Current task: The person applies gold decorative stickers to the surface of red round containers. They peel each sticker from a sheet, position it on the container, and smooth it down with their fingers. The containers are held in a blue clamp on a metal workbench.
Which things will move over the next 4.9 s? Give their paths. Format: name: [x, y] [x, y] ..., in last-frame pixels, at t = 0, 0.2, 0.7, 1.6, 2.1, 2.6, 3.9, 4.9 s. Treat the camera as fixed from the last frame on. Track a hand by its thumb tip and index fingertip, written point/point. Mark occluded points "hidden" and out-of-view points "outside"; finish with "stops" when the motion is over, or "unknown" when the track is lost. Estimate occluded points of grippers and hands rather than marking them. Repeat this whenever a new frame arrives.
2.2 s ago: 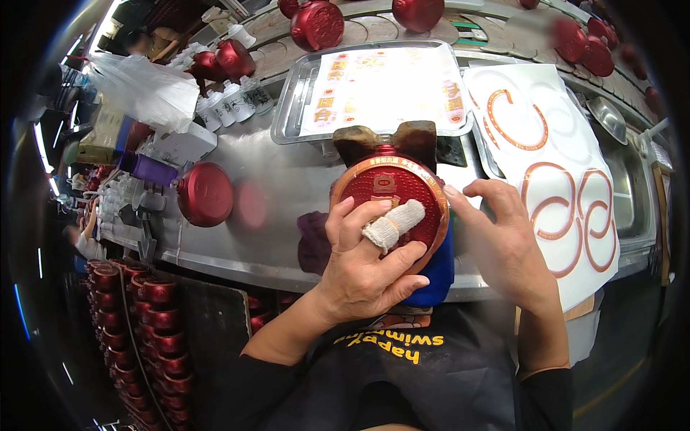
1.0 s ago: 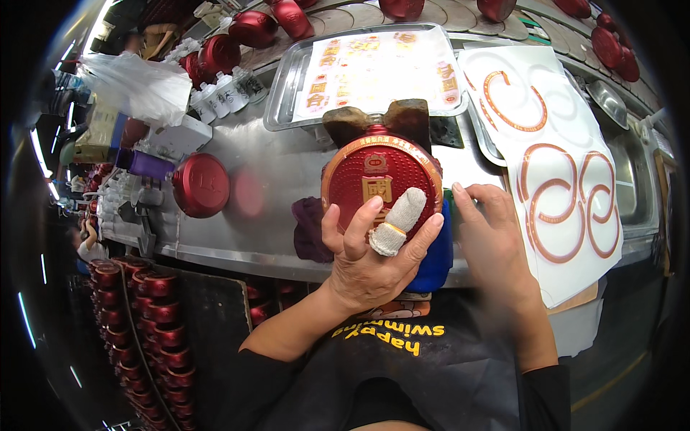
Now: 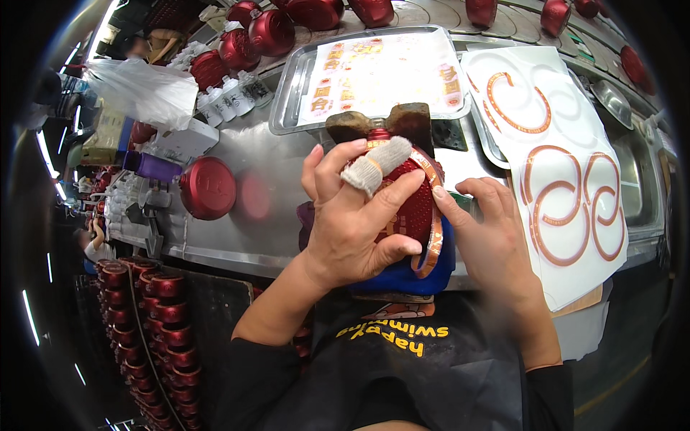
gold ring-shaped sticker: [437, 192] [440, 195] [438, 196] [443, 192] [443, 193] [442, 189] [443, 191] [445, 173]
left hand: [429, 259]/[411, 182] [440, 244]/[428, 180] [427, 270]/[412, 242] [374, 251]/[356, 249] [403, 280]/[373, 264] [379, 256]/[369, 261] [375, 253]/[360, 257] [365, 233]/[352, 230]
right hand: [465, 226]/[440, 192] [472, 225]/[453, 192] [466, 232]/[441, 194] [449, 266]/[420, 238] [459, 261]/[434, 223] [459, 260]/[431, 225] [451, 262]/[422, 231] [460, 265]/[418, 239]

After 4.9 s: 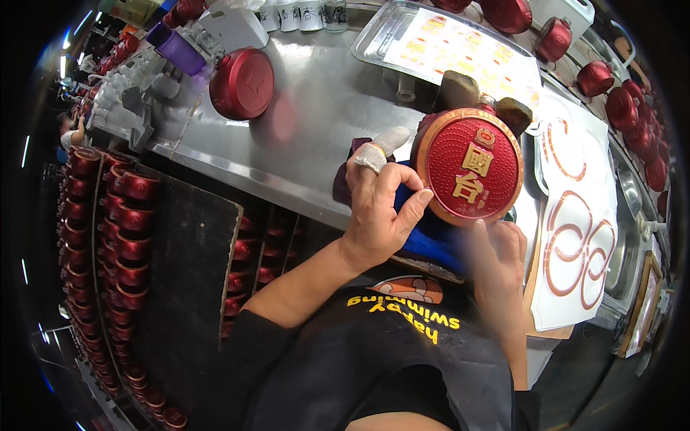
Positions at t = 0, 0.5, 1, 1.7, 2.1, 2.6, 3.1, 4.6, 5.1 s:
gold ring-shaped sticker: [521, 172] [519, 172] [519, 170] [518, 169] [520, 171] [520, 172] [519, 167] [521, 162] [527, 151]
left hand: [428, 193]/[415, 185] [432, 201]/[406, 148] [438, 199]/[408, 142] [445, 209]/[409, 140] [448, 216]/[408, 140] [446, 217]/[405, 141] [446, 211]/[408, 139] [457, 204]/[451, 120] [449, 167]/[458, 116]

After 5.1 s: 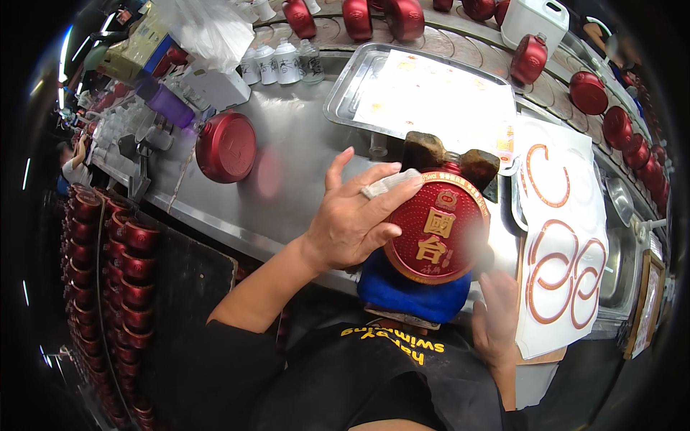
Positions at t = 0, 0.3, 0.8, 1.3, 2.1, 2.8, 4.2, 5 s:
gold ring-shaped sticker: [485, 213] [486, 213] [485, 244] [486, 230] stops
green plastic scraper: hidden hidden hidden [457, 268] [484, 265] [485, 257] [492, 255] [494, 255]
left hand: [411, 233]/[422, 178] [409, 235]/[418, 189] [465, 247]/[491, 217] [409, 298]/[405, 241] [424, 278]/[371, 194] [429, 322]/[432, 276] [398, 235]/[392, 195] [414, 284]/[396, 214]
right hand: [482, 305]/[479, 276] [482, 302]/[479, 274] [495, 300]/[500, 272] [457, 276]/[468, 259] [481, 266]/[492, 251] [482, 258]/[494, 242] [490, 259]/[499, 241] [489, 262]/[500, 246]

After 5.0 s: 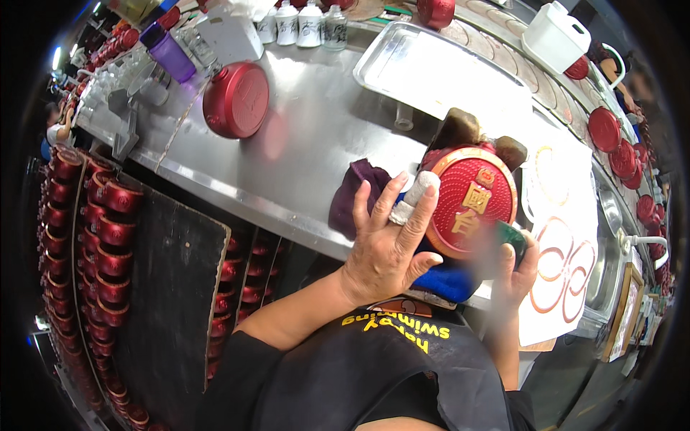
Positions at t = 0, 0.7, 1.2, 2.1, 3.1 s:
green plastic scraper: [508, 240] [523, 254] [512, 244] [505, 239] [521, 263]
dark purple cloth: [354, 194] [354, 194] [367, 197] [411, 229] [453, 224]
left hand: [443, 260]/[431, 185] [456, 301]/[484, 271] [354, 189]/[353, 174] [415, 262]/[434, 253] [441, 198]/[470, 188]
right hand: [504, 246]/[512, 232] [520, 259]/[524, 249] [509, 247]/[515, 239] [506, 241]/[508, 230] [522, 262]/[526, 253]

